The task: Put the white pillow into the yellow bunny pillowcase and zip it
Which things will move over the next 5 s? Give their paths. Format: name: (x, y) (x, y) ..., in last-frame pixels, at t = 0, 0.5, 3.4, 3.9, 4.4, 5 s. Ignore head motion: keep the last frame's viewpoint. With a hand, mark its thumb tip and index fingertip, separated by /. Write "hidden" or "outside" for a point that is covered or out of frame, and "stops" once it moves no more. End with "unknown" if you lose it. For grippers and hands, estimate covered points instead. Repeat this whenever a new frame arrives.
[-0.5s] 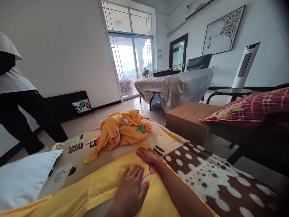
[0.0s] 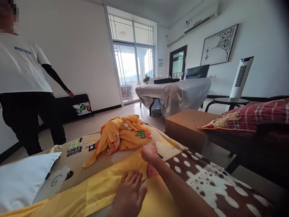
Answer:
yellow bunny pillowcase: (108, 187) (106, 185) (99, 199) (101, 195) (102, 193) (102, 192)
white pillow insert: (103, 212) hidden hidden hidden hidden outside
left hand: (144, 186)/(144, 176) (138, 184)/(142, 183) unknown

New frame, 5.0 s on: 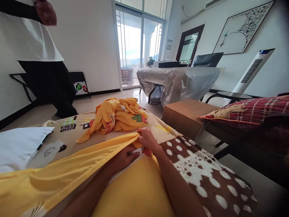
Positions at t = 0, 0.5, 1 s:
white pillow insert: (75, 195) (78, 194) (80, 192)
left hand: (139, 153)/(139, 156) (135, 150)/(140, 145) (135, 149)/(138, 141)

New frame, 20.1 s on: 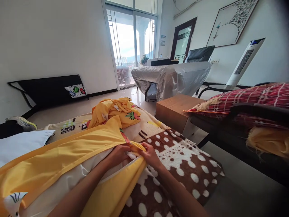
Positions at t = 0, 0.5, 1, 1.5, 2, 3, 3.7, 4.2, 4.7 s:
yellow bunny pillowcase: (72, 160) (73, 158) (71, 157) (77, 154) (76, 154) (75, 157) (72, 158) (73, 158) (74, 157)
white pillow insert: (72, 181) (73, 181) (73, 180) (78, 177) (82, 175) (78, 179) (75, 180) (76, 179) (79, 178)
left hand: (130, 156)/(133, 155) (132, 156)/(132, 158) (131, 162)/(135, 163) unknown
right hand: (139, 151)/(138, 151) (144, 153)/(141, 151) (141, 150)/(138, 147) (140, 148)/(137, 147) (138, 144)/(136, 144) (141, 149)/(137, 145) (142, 151)/(138, 147) (138, 146)/(137, 143) (136, 144)/(137, 143)

